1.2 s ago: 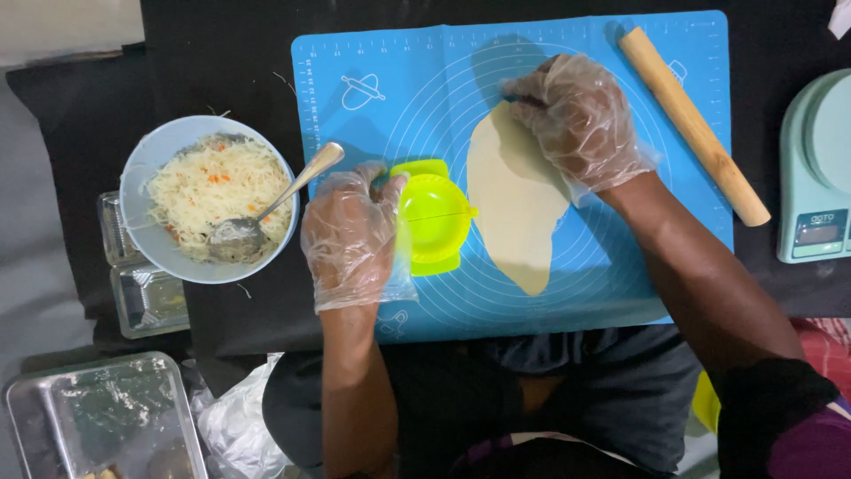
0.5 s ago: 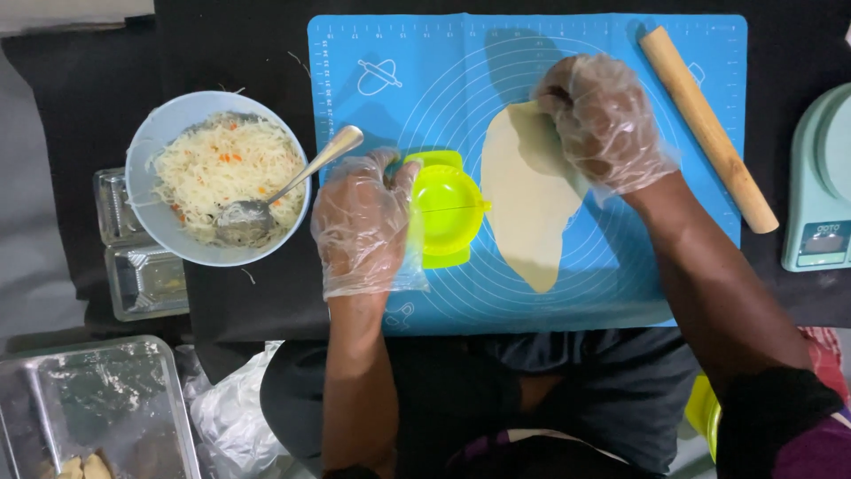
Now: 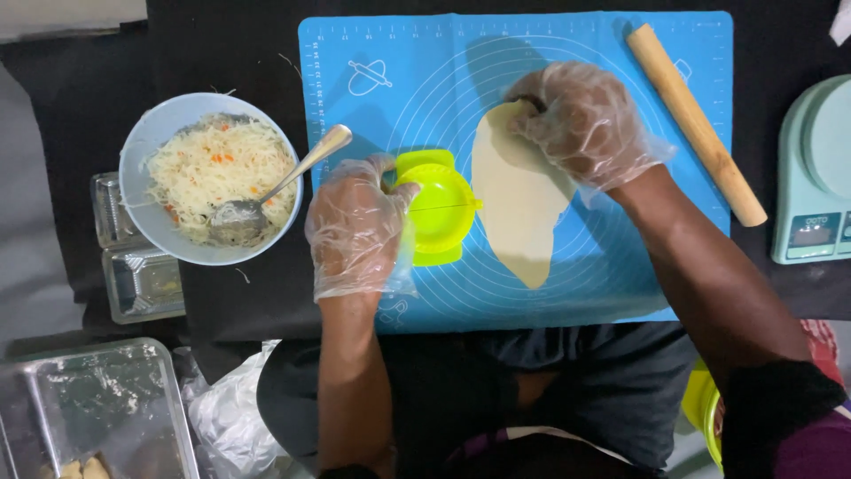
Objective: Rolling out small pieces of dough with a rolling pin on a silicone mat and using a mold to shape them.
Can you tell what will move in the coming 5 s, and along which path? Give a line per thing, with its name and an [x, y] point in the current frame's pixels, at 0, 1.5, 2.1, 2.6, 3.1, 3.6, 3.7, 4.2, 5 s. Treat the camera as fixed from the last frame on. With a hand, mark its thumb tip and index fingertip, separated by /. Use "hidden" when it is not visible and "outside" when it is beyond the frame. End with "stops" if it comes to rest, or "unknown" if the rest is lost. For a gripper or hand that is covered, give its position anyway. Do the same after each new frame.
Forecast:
flat dough sheet: [521, 193] [539, 258] [711, 342] outside outside outside outside [564, 359] [502, 211]
lime green dumpling mold: [433, 208] [441, 163] [443, 127] stops
left hand: [415, 184]/[387, 162] [408, 159]/[390, 137] [608, 347]/[560, 251] outside/[673, 477] [649, 462]/outside [563, 464]/[579, 463] [537, 460]/outside [488, 365]/[508, 354] [456, 202]/[462, 187]
right hand: [515, 113]/[509, 93] [627, 238]/[624, 219] [801, 323]/[816, 323] outside outside outside outside [622, 336]/[631, 337] [568, 176]/[573, 169]

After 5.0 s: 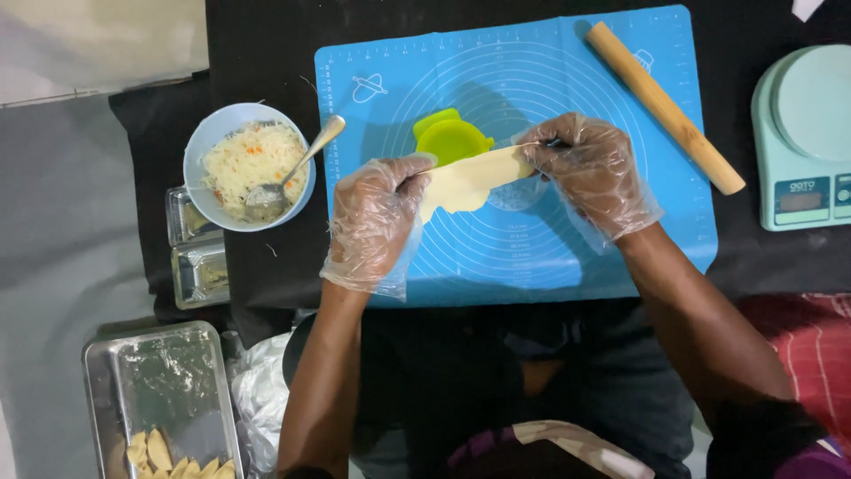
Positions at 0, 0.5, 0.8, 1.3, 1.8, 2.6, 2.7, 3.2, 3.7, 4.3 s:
flat dough sheet: [468, 180] [464, 154] [463, 151] [457, 146] [451, 149] [452, 147] [453, 150] [453, 151] [450, 154] [440, 152]
left hand: [429, 174]/[432, 160] [424, 135]/[429, 128] [422, 131]/[425, 123] [412, 119]/[418, 113] [410, 119]/[409, 108] [403, 118]/[402, 103] [411, 122]/[410, 109] [411, 126]/[417, 109] [412, 155]/[430, 106] [396, 155]/[419, 96]
right hand: [523, 147]/[525, 141] [508, 110]/[506, 99] [501, 106]/[499, 97] [492, 95]/[487, 91] [488, 102]/[489, 83] [476, 110]/[479, 95] [471, 114]/[472, 93] [463, 132]/[449, 91] [473, 184]/[450, 98] [466, 179]/[443, 100]

